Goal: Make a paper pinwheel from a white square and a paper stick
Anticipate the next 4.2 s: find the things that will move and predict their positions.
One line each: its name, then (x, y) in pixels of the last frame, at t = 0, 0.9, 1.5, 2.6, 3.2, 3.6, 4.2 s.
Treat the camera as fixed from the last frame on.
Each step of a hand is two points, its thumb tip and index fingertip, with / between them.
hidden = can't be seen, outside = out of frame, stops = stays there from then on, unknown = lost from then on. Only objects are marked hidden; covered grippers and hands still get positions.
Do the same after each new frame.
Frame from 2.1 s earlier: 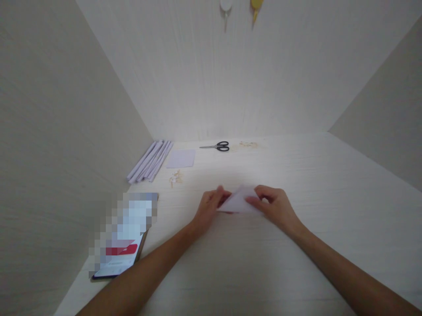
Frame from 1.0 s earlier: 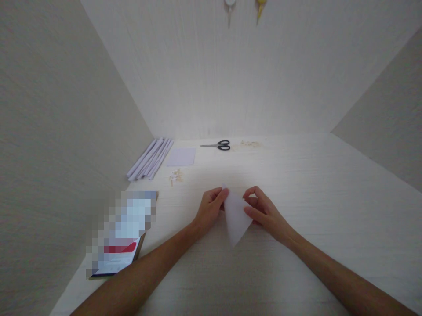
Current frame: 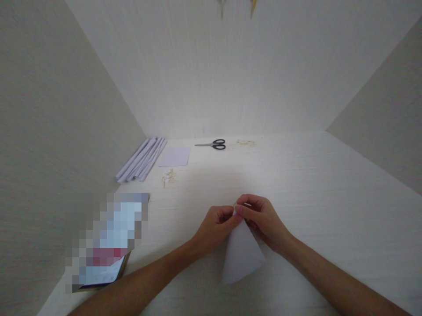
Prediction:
folded white paper square: (241, 251) (242, 255) (242, 255) (228, 202) stops
left hand: (245, 214)/(238, 228) (245, 215)/(240, 229) (247, 218)/(241, 232) (216, 184)/(214, 189) (215, 184)/(220, 181) (213, 180)/(219, 183) (211, 180)/(218, 181)
right hand: (234, 207)/(238, 209) (235, 208)/(240, 211) (236, 206)/(243, 212) (250, 201)/(249, 199) (250, 204)/(252, 209) stops

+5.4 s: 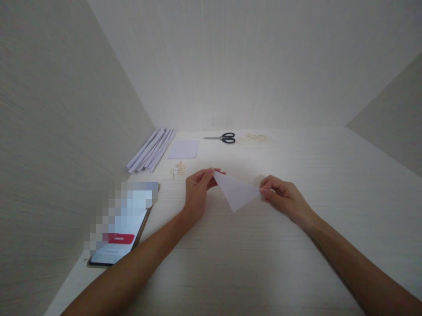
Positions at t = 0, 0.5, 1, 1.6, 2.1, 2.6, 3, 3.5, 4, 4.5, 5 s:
folded white paper square: (236, 191) (237, 190) (243, 187) (259, 218) (253, 221) (247, 217) (248, 218) (253, 205) (262, 198) (260, 194) (260, 195)
left hand: (214, 168)/(220, 171) (216, 167)/(222, 170) (218, 168)/(225, 170) (249, 192)/(246, 214) (249, 199)/(239, 213) (246, 198)/(236, 209) (247, 199)/(236, 208) (243, 196)/(230, 210) (239, 196)/(234, 211) (236, 191)/(233, 201) (233, 192)/(231, 199)
right hand: (260, 188)/(265, 197) (264, 188)/(268, 197) (270, 179)/(272, 183) (270, 184)/(270, 188) (260, 187)/(262, 193) (257, 188)/(254, 194) (257, 187)/(259, 197) (268, 180)/(269, 189) (279, 174)/(279, 182) stops

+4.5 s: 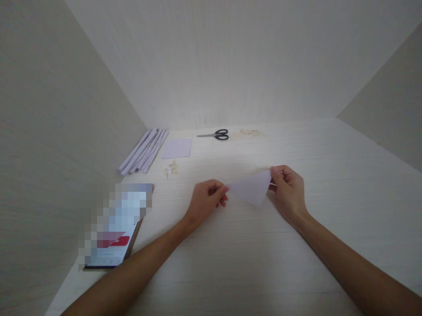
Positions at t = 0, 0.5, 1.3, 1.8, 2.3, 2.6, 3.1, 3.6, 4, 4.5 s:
folded white paper square: (253, 188) (253, 189) (247, 197) (240, 209) (242, 207) (243, 210) (243, 209) (239, 231) (252, 207) hidden
left hand: (228, 187)/(226, 196) (226, 187)/(224, 194) (221, 175)/(223, 188) (240, 194)/(229, 207) (237, 193)/(233, 206) (239, 196)/(238, 207) (236, 197)/(232, 211) (244, 196)/(240, 211) (241, 200)/(235, 213) (234, 197)/(232, 211)
right hand: (271, 167)/(269, 175) (273, 167)/(270, 175) (264, 171)/(264, 180) (249, 181)/(252, 191) (254, 176)/(252, 189) (238, 193)/(240, 196) (261, 172)/(259, 184) (242, 191)/(253, 204) (259, 174)/(266, 188) unknown

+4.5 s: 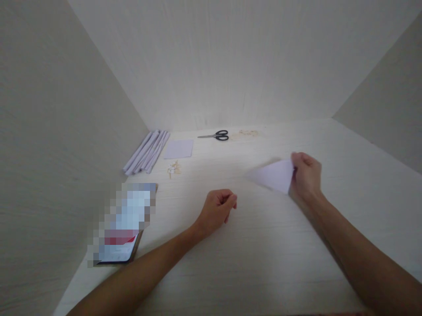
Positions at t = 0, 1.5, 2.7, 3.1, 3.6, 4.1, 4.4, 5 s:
folded white paper square: hidden (276, 184) (229, 175) (226, 175) (215, 171) (217, 168) (223, 170) (228, 174)
black-handled scissors: (216, 135) (216, 135) (216, 135) (216, 135) (216, 135) (213, 135) (213, 137) (251, 153)
left hand: (235, 195)/(234, 208) (233, 190)/(232, 197) (226, 178)/(225, 179) (222, 177)/(221, 184) (214, 174)/(215, 179) (215, 176)/(215, 179) (218, 175)/(218, 181) (225, 180)/(219, 183)

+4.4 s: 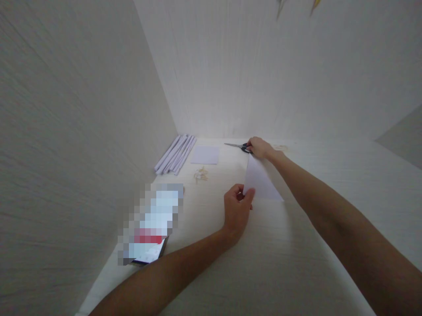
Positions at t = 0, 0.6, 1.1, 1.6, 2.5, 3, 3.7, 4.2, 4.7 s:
folded white paper square: (259, 183) (265, 188) (278, 205) (279, 190) (278, 175) (280, 178) stops
black-handled scissors: (241, 147) (298, 170) (333, 191) (343, 191) (310, 234) stops
left hand: (255, 188)/(253, 194) (262, 194)/(255, 196) (272, 198)/(268, 197) (280, 201)/(278, 207) (280, 187)/(279, 186) (282, 190)/(280, 187) (286, 192)/(285, 190) stops
right hand: (247, 149)/(247, 148) (283, 179)/(279, 180) (297, 196)/(303, 197) (310, 193)/(310, 196) (309, 249)/(316, 265) (306, 251)/(316, 266) (306, 253)/(318, 268) stops

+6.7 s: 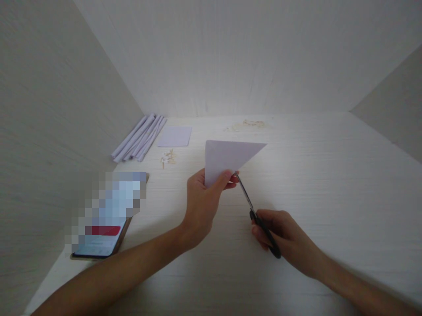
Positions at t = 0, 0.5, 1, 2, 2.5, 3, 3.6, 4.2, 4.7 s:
folded white paper square: (226, 157) (221, 155) (213, 156) (219, 156) (217, 157) (249, 176) (253, 184) (243, 174) (240, 174)
black-handled scissors: (253, 212) (261, 202) (262, 134) (235, 129) stops
left hand: (231, 170)/(234, 171) (226, 166)/(227, 165) (219, 169)/(223, 166) (221, 170)/(228, 170) (219, 169)/(225, 170) (237, 184)/(245, 192) (244, 196)/(255, 184) (227, 167)/(245, 184) (223, 166)/(236, 188)
right hand: (246, 227)/(264, 239) (251, 213)/(263, 229) (264, 147)/(264, 151) (242, 132)/(242, 130) (245, 130)/(242, 125) (275, 158)/(260, 164) (273, 160)/(264, 169) (271, 162)/(263, 166) (261, 166)/(257, 167)

